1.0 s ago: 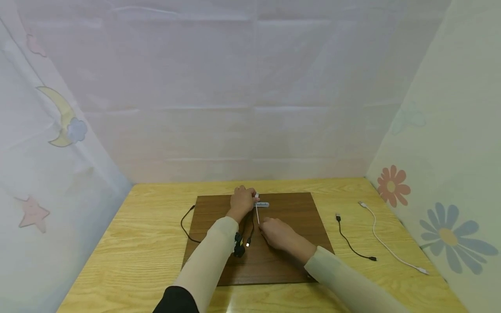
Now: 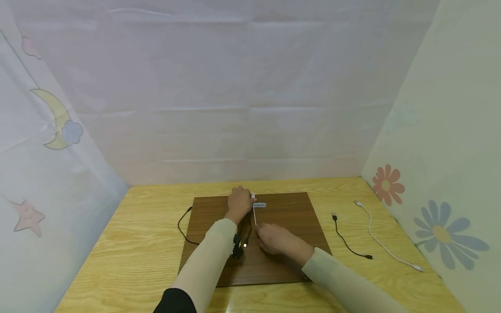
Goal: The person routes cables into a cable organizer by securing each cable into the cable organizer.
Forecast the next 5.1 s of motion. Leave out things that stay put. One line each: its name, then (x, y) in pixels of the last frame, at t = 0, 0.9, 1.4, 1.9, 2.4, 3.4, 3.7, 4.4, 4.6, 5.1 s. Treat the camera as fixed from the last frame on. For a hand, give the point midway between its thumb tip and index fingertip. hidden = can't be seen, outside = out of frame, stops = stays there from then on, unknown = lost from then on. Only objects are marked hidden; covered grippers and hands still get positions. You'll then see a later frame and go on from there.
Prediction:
short black USB cable: (344, 241) (344, 241) (344, 241) (344, 241) (344, 241) (344, 241) (344, 242) (342, 237) (340, 230) (329, 215)
left hand: (258, 202) (258, 200) (258, 204) (249, 219) (235, 238) (225, 251) stops
right hand: (263, 238) (267, 245) (274, 245) (287, 240) (305, 236) (345, 238) (347, 240) (348, 234) (344, 227) (331, 215)

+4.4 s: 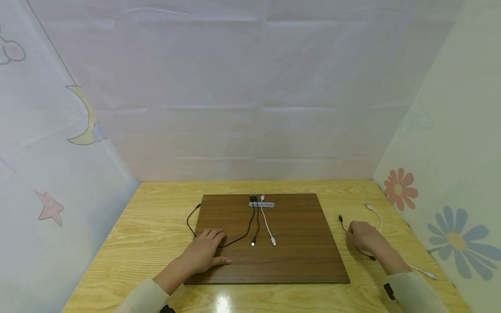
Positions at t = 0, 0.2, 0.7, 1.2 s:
short black USB cable: (352, 240) (350, 233) (339, 218) (324, 214)
right hand: (358, 237) (354, 230) (341, 217) (327, 212)

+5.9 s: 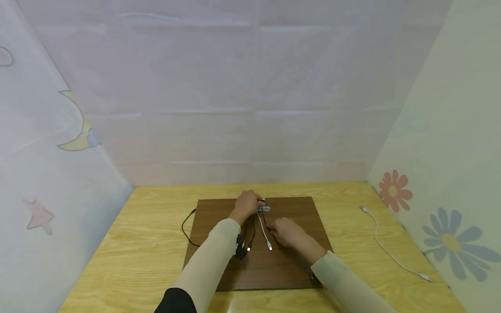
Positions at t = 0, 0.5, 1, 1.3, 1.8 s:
left hand: (267, 206) (268, 204) (269, 204) (266, 208) (259, 213)

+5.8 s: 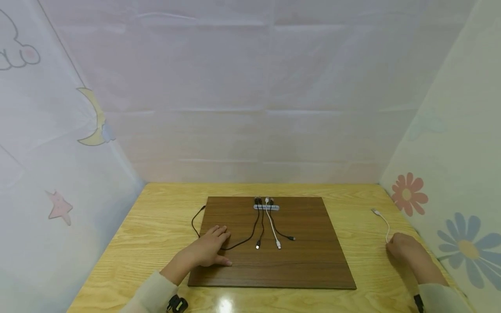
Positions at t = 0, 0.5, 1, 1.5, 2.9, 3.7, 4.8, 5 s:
long white USB cable: hidden hidden (394, 231) (381, 218) (341, 213) (333, 215) (320, 215) (315, 214)

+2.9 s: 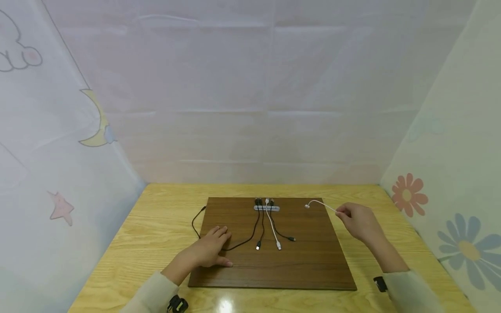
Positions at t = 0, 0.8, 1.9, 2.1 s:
long white USB cable: (341, 214) (333, 215) (319, 215) (315, 214)
right hand: (343, 216) (335, 214) (321, 214) (318, 215)

